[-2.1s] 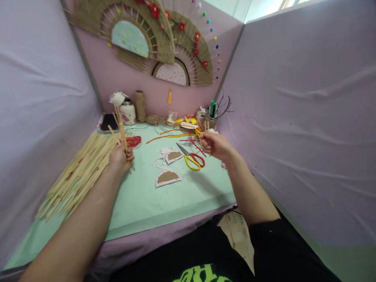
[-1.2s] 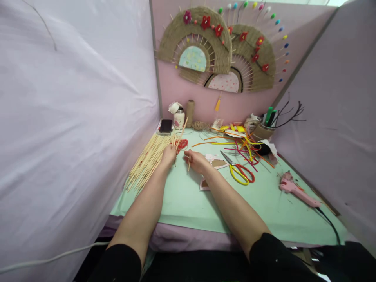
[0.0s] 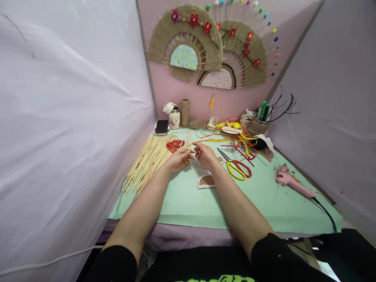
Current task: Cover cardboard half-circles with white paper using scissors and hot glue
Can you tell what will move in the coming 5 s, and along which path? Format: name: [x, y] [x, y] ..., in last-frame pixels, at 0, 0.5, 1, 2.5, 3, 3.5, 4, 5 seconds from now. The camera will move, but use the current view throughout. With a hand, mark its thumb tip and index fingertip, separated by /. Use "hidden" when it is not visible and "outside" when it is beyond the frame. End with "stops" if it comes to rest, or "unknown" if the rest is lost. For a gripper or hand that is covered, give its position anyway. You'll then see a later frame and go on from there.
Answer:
small bunch of wooden skewers: [187, 149] [190, 155] [181, 149] [170, 144] [178, 147] [179, 148] [176, 148] [187, 153]
left hand: [192, 150]/[193, 151] [197, 155]/[198, 157] [185, 148]/[185, 150] [173, 143]/[174, 145] [184, 144]/[184, 148] [187, 150]/[183, 153] [181, 144]/[181, 146] [192, 155]/[191, 155]
right hand: [195, 142]/[195, 144] [199, 143]/[198, 145] [211, 136]/[210, 141] [178, 165]/[180, 171] [182, 160]/[185, 166] [183, 160]/[188, 168] [187, 156]/[188, 163] [191, 149]/[191, 154]

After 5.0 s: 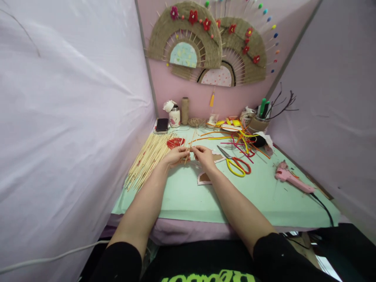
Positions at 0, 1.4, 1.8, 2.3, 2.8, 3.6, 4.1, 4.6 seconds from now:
small bunch of wooden skewers: [187, 150] [170, 139] [172, 139] [184, 152] [181, 149] [187, 147] [188, 148] [180, 145]
left hand: [192, 152]/[191, 152] [175, 139]/[174, 141] [176, 140]/[176, 142] [191, 151]/[191, 154] [186, 149]/[186, 149] [191, 154]/[190, 152] [191, 155]/[189, 153] [187, 146]/[185, 143]
right hand: [191, 147]/[191, 151] [180, 168]/[180, 170] [185, 153]/[184, 152] [194, 143]/[192, 144] [215, 133]/[215, 141] [195, 145]/[193, 144] [193, 148]/[191, 149] [192, 151]/[189, 148]

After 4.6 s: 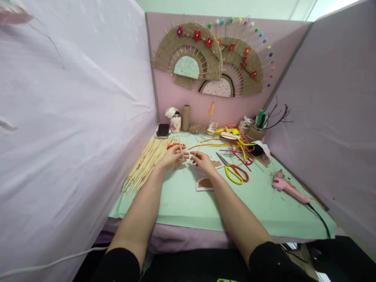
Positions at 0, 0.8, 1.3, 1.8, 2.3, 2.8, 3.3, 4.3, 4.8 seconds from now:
small bunch of wooden skewers: [180, 150] [172, 148] [168, 146] [168, 146] [172, 146] [178, 146] [175, 146] [159, 137] [158, 138]

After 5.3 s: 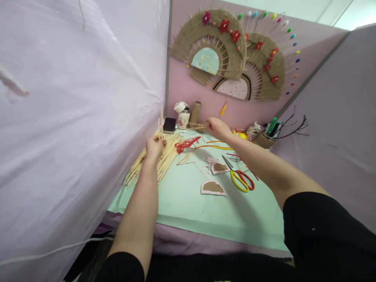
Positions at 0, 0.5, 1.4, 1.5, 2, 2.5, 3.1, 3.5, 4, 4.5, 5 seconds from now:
small bunch of wooden skewers: [161, 131] [160, 136] [191, 142] [192, 145] [192, 153] [193, 155] [172, 143] [179, 158] [180, 157] [174, 150] [159, 146]
red string bundle: [186, 145] [186, 145] [186, 145] [186, 145] [186, 145] [186, 145] [191, 149] [191, 140] [216, 115] [216, 127] [216, 138]
left hand: [164, 140]/[164, 138] [160, 139]/[162, 139] [196, 147]/[196, 147] [195, 152]/[195, 151] [195, 164]/[195, 161] [194, 165]/[196, 161] [181, 151]/[179, 153] [186, 159]/[185, 160] [186, 159]/[185, 160] [181, 154]/[180, 155] [168, 149]/[168, 150]
right hand: [210, 127]/[206, 123] [197, 133]/[198, 133] [190, 157]/[189, 159] [190, 162]/[189, 165] [189, 171]/[187, 174] [188, 170]/[186, 173] [192, 149]/[192, 145] [191, 136]/[192, 136] [218, 112]/[221, 109] unknown

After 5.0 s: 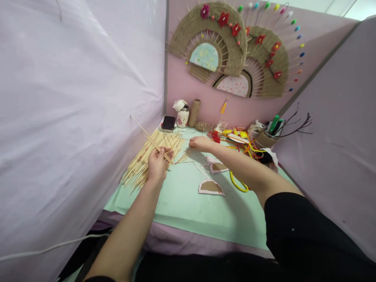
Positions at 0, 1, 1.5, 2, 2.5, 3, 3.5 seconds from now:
small bunch of wooden skewers: [155, 144] [167, 142] [162, 140] [164, 139] [163, 139] [160, 139] [165, 139]
short wooden stick offcuts: [183, 157] [183, 157] [183, 157] [183, 157] [181, 157] [182, 154] [218, 137]
left hand: [165, 147]/[164, 148] [176, 150]/[175, 154] [172, 148]/[171, 151] [173, 149]/[173, 152] [172, 149]/[172, 152] [171, 149]/[171, 151] [174, 150]/[174, 153]
right hand: [192, 147]/[192, 148] [198, 144]/[193, 145] [181, 133]/[173, 128] [194, 142]/[193, 144] [189, 158]/[182, 152] [189, 155]/[186, 155] [217, 137]/[215, 136]

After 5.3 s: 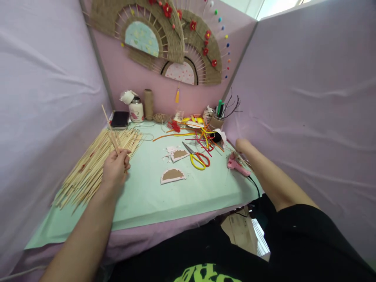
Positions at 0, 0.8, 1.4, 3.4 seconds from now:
small bunch of wooden skewers: [115, 140] [144, 146] [145, 150] [151, 155]
large pile of wooden skewers: [91, 166] [91, 166] [91, 166] [112, 161]
left hand: [129, 151]/[128, 153] [146, 158]/[150, 158] [149, 164]/[151, 167] [101, 153]/[104, 153]

